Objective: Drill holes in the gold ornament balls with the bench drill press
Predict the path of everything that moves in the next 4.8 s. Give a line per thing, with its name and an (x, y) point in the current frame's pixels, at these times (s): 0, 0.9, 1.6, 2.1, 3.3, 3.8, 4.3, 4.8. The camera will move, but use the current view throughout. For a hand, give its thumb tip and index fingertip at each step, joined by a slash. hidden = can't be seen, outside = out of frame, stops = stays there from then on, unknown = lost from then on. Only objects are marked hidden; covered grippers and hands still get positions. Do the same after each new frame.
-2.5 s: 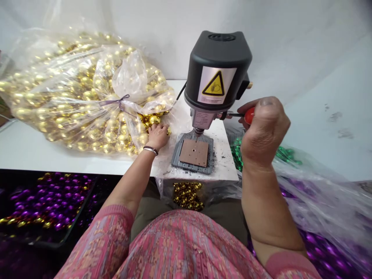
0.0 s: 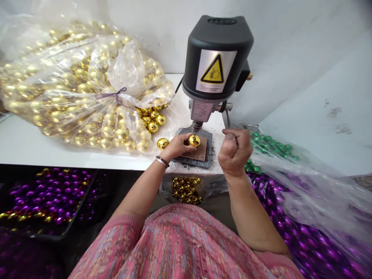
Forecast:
drill press lever with red knob: (232, 138) (250, 105) (259, 77) (257, 80) (247, 113) (234, 138) (225, 141) (255, 92)
gold ornament ball: (163, 143) (163, 143) (163, 143) (164, 144) (196, 140) (195, 140) (191, 140) (185, 150)
left hand: (195, 149)/(196, 141) (195, 149)/(193, 139) (159, 140)/(158, 134) (169, 145)/(166, 135) (196, 148)/(194, 134) (195, 148)/(194, 134) (196, 148)/(195, 137) (193, 159)/(193, 144)
right hand: (229, 134)/(220, 133) (265, 85)/(242, 104) (276, 53)/(263, 70) (277, 52)/(251, 79) (250, 97)/(242, 113) (231, 134)/(223, 133) (224, 142)/(219, 137) (276, 65)/(246, 87)

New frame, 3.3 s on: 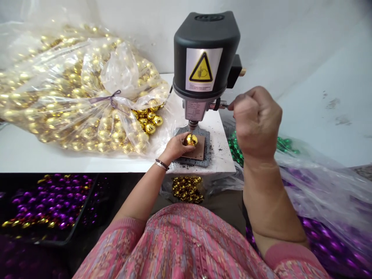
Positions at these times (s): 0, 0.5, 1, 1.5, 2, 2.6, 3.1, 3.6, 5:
drill press lever with red knob: (239, 111) (229, 136) (220, 140) (247, 89) (244, 94) (241, 100) (241, 99) (240, 101) (243, 95)
gold ornament ball: (191, 140) (192, 141) (191, 140) (188, 150) hidden hidden hidden hidden hidden
gold ornament ball: (150, 129) (150, 129) (150, 129) (150, 129) (158, 132) (170, 136) (185, 140) (192, 140) (189, 143)
left hand: (193, 148)/(191, 134) (193, 148)/(191, 134) (194, 148)/(193, 136) (191, 159)/(191, 144) (151, 128)/(150, 124) (168, 131)/(171, 129) (188, 141)/(188, 136) (194, 146)/(193, 134) (192, 151)/(192, 137)
right hand: (241, 94)/(235, 111) (226, 132)/(218, 132) (220, 140)/(214, 136) (265, 61)/(238, 85) (264, 70)/(235, 95) (261, 78)/(235, 101) (260, 73)/(235, 102) (254, 80)/(239, 106) (261, 70)/(237, 96)

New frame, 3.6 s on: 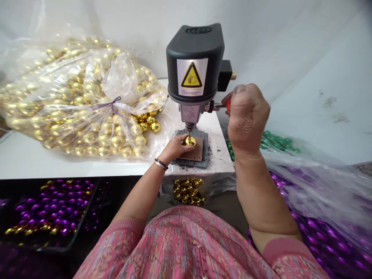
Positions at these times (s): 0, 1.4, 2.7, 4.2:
drill press lever with red knob: (231, 104) (233, 98) (235, 81) (222, 138)
gold ornament ball: (155, 127) (155, 127) (176, 141) (190, 143)
left hand: (193, 147)/(191, 136) (191, 153)/(191, 139) (176, 137)/(177, 136) (193, 149)/(190, 136)
right hand: (241, 85)/(230, 108) (247, 75)/(228, 98) (242, 60)/(234, 84) (217, 136)/(210, 134)

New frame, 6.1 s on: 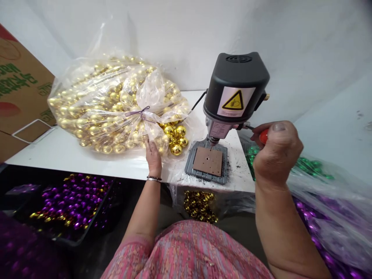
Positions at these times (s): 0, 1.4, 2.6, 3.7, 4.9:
drill press lever with red knob: (265, 137) (262, 142) (258, 154) (269, 124) (266, 133)
gold ornament ball: (177, 150) (203, 153) (214, 156) (210, 158) hidden
right hand: (275, 124)/(252, 132) (276, 131)/(252, 139) (253, 148)/(244, 153) (280, 109)/(258, 128) (283, 116)/(259, 131)

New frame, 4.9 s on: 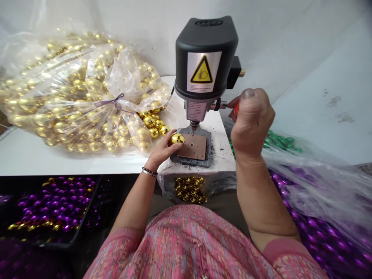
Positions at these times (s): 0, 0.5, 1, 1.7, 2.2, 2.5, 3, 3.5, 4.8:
drill press lever with red knob: (238, 109) (239, 109) (236, 115) (233, 135) (224, 140) (241, 105) (242, 100) (239, 107) (234, 131)
gold ornament ball: hidden (189, 140) (194, 140) (193, 141) (191, 141) (189, 142) (181, 196) hidden hidden
gold ornament ball: (164, 131) (164, 131) (164, 131) (164, 131) (164, 131) (164, 131) (164, 131) (168, 130) (194, 140)
right hand: (252, 87)/(232, 109) (250, 88)/(234, 110) (242, 99)/(231, 115) (226, 128)/(219, 131) (221, 139)/(215, 134) (250, 92)/(232, 111) (257, 77)/(237, 101) (255, 86)/(233, 108) (231, 125)/(223, 128)

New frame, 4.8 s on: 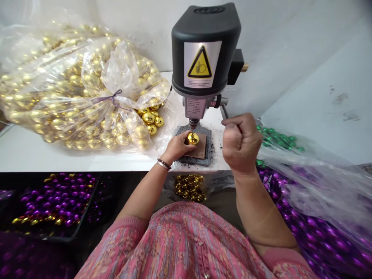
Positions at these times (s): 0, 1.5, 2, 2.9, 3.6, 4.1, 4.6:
drill press lever with red knob: (234, 130) (241, 106) (240, 107) (239, 111) (236, 119) (232, 134) (225, 137)
gold ornament ball: hidden hidden (155, 117) (187, 137) (192, 139) stops
left hand: (195, 147)/(192, 132) (150, 118)/(149, 111) (159, 121)/(151, 114) (190, 143)/(188, 132) (195, 147)/(193, 132) stops
right hand: (231, 123)/(222, 127) (261, 85)/(232, 105) (259, 88)/(231, 107) (257, 95)/(231, 111) (242, 107)/(229, 118) (223, 128)/(219, 130) (224, 132)/(218, 130)

